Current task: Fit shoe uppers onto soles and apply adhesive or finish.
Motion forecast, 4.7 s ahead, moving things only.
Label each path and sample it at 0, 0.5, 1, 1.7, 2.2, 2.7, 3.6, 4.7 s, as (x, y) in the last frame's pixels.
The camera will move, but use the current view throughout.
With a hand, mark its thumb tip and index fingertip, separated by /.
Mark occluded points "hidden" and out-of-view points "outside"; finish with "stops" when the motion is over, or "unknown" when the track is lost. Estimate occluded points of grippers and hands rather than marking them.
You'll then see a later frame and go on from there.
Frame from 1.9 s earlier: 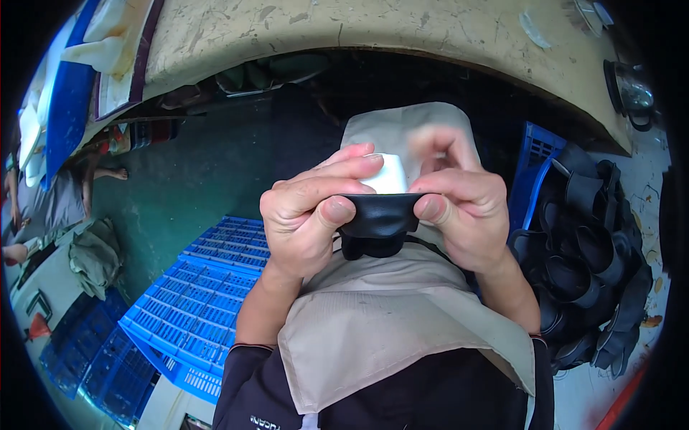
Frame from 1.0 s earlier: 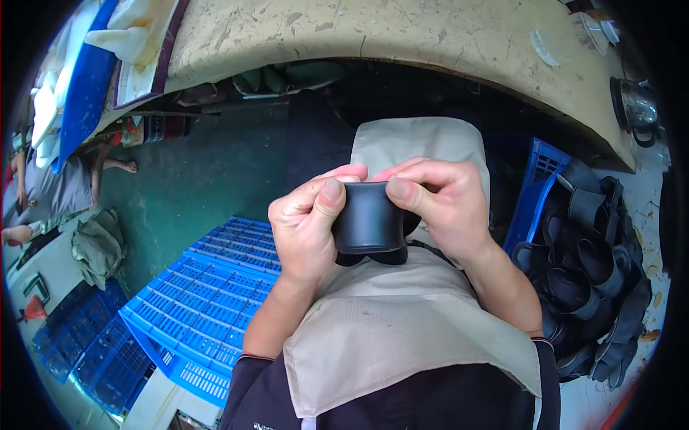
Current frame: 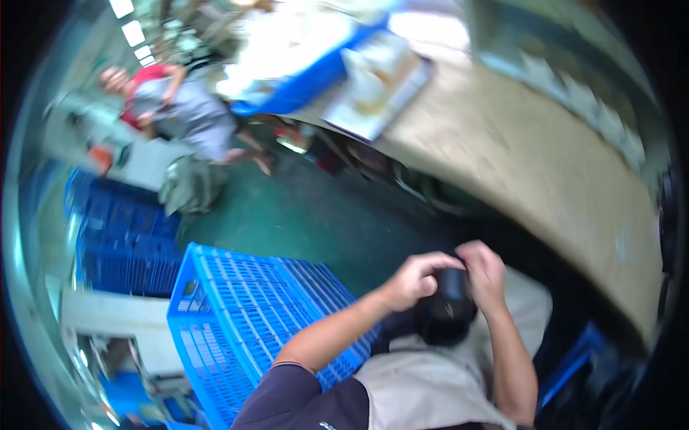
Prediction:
black sandal with white sole: (445, 306) (424, 330) (396, 321) (435, 296) (377, 346) (387, 389) outside outside
left hand: (449, 296)/(459, 269) (435, 270)/(421, 292) (397, 242)/(408, 265) (442, 246)/(437, 267) (375, 311)/(380, 309) (356, 419)/(370, 378) outside outside/(160, 424)
right hand: (469, 255)/(461, 255) (417, 333)/(442, 290) (387, 324)/(410, 291) (423, 309)/(446, 273) (417, 312)/(414, 307) (446, 338)/(438, 333) (418, 402)/(412, 388) (262, 418)/(265, 414)

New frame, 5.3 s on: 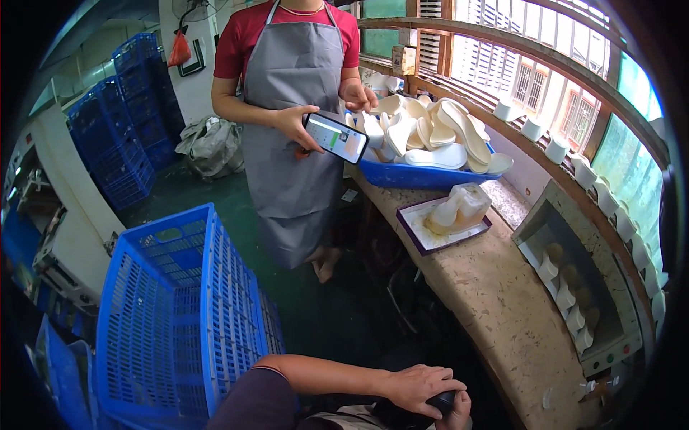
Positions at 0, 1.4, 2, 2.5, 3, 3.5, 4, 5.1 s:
black sandal with white sole: (433, 406) (420, 378) (461, 390) (485, 349) (427, 355) (465, 382) (478, 378) (459, 385)
left hand: (433, 412)/(457, 389) (425, 380)/(442, 355) (479, 371)/(490, 342) (463, 356)/(457, 327) (435, 342)/(442, 325) (474, 363)/(490, 349) (481, 362)/(493, 357) (474, 363)/(474, 365)
right hand: (458, 386)/(450, 382) (446, 362)/(437, 357) (483, 384)/(475, 376) (517, 357)/(509, 340) (442, 352)/(445, 336) (479, 368)/(480, 355) (491, 368)/(496, 357) (482, 369)/(478, 368)

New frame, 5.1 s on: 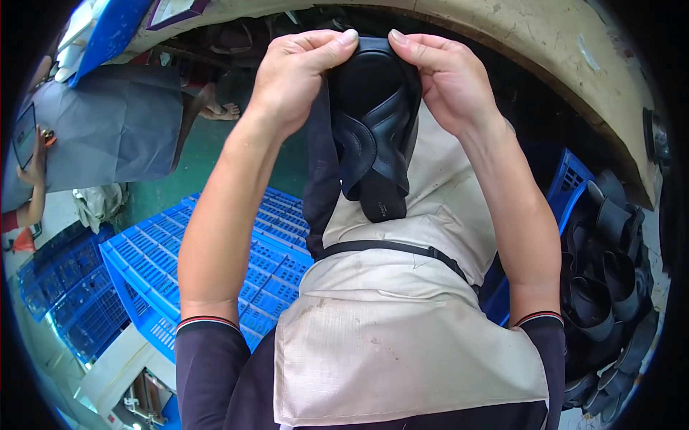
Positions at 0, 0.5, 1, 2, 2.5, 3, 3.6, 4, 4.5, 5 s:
black sandal with white sole: (372, 129) (390, 120) (441, 109) (401, 139) (395, 132) (374, 117) (364, 127) (357, 131) (344, 132) (270, 125)
left hand: (350, 41)/(360, 45) (367, 31)/(382, 39) (428, 44)/(428, 61) (366, 66)/(389, 83) (349, 62)/(387, 79) (310, 43)/(357, 61) (315, 66)/(356, 82) (299, 74)/(344, 89) (267, 92)/(325, 102) (209, 95)/(251, 93)
right hand: (398, 40)/(383, 44) (401, 52)/(399, 68) (457, 33)/(452, 59) (397, 70)/(409, 102) (406, 83)/(396, 94) (405, 130)/(418, 152) (402, 186)/(413, 181) (402, 181)/(419, 175) (363, 139)/(386, 144) (284, 77)/(303, 108)

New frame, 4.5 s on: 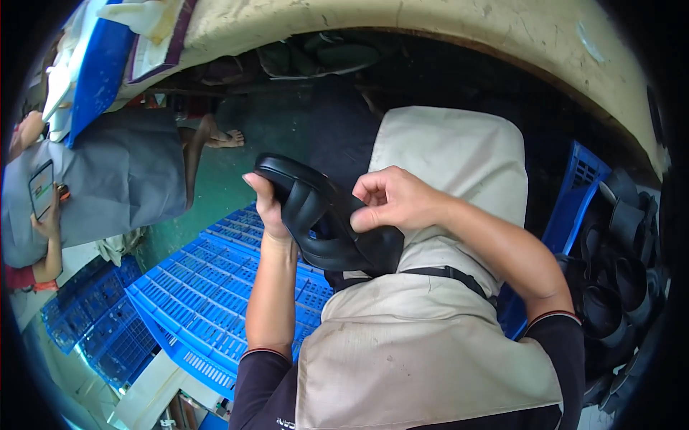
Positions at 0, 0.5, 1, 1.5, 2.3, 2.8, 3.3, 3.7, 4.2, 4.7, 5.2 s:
black sandal with white sole: (326, 217) (245, 230) (202, 334) (177, 422) (311, 357) (358, 202) (390, 188) (389, 203) (403, 200) (399, 190) (432, 200)
left hand: (236, 183)/(302, 178) (182, 199)/(220, 190) (137, 308)/(168, 307) (137, 407)/(169, 411) (246, 354)/(250, 337) (336, 116)/(334, 154) (375, 117)/(383, 120) (369, 144)/(384, 146) (383, 151)/(388, 176) (364, 163)/(360, 184) (406, 172)/(403, 190)
right hand: (347, 224)/(375, 222) (243, 178)/(273, 205) (253, 286)/(246, 260) (215, 394)/(194, 363) (306, 335)/(304, 293) (367, 165)/(360, 152) (388, 150)/(387, 144) (399, 158)/(394, 147) (428, 156)/(413, 147) (444, 144)/(421, 142) (448, 177)/(431, 159)

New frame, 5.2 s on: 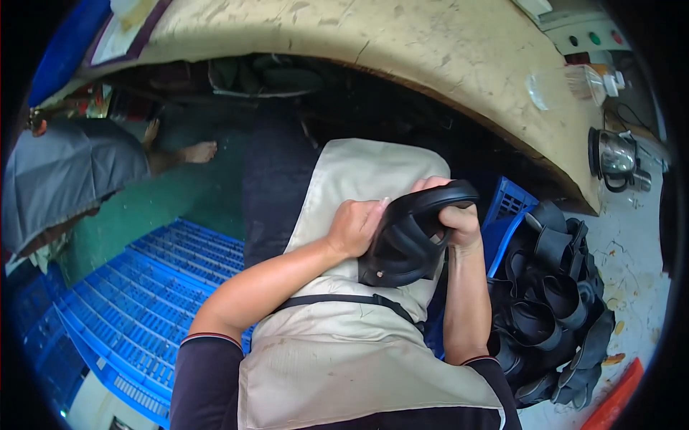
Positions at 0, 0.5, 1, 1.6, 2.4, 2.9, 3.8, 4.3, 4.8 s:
black sandal with white sole: (411, 234) (408, 249) (418, 226) (323, 197) (352, 220) (368, 215) (324, 209) (380, 237) (400, 232)
left hand: (381, 205)/(373, 223) (463, 147)/(439, 158) (415, 137)/(395, 153) (265, 142)/(304, 138) (295, 164)/(340, 161) (357, 179)/(342, 174) (277, 168)/(310, 170) (337, 200)/(367, 210) (355, 175)/(349, 209)
right hand: (439, 214)/(418, 195) (411, 215)/(404, 211) (419, 178)/(412, 180) (354, 209)/(338, 193) (381, 181)/(364, 154) (402, 206)/(402, 206) (347, 232)/(358, 192) (388, 231)/(369, 184) (430, 201)/(406, 152)

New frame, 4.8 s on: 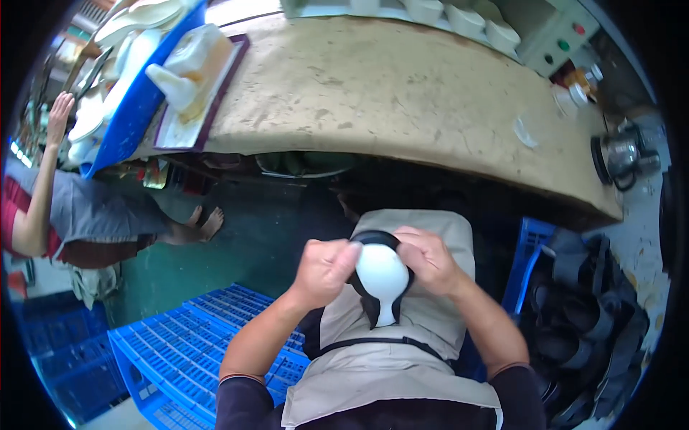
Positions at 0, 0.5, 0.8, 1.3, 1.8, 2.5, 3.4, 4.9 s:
black sandal with white sole: (380, 274) (393, 262) (350, 268) (324, 286) (339, 273) (358, 270) (331, 274) (350, 278)
left hand: (344, 245)/(346, 263) (344, 280)/(337, 223) (350, 279)/(332, 208) (321, 289)/(301, 231) (336, 284)/(312, 223) (333, 251)/(332, 212) (311, 250)/(312, 226) (307, 229)/(337, 231)
right hand: (401, 254)/(388, 224) (423, 184)/(396, 188) (362, 219)/(346, 222) (330, 275)/(330, 247) (345, 269)/(335, 244) (355, 241)/(337, 219) (328, 251)/(324, 225) (345, 271)/(348, 265)

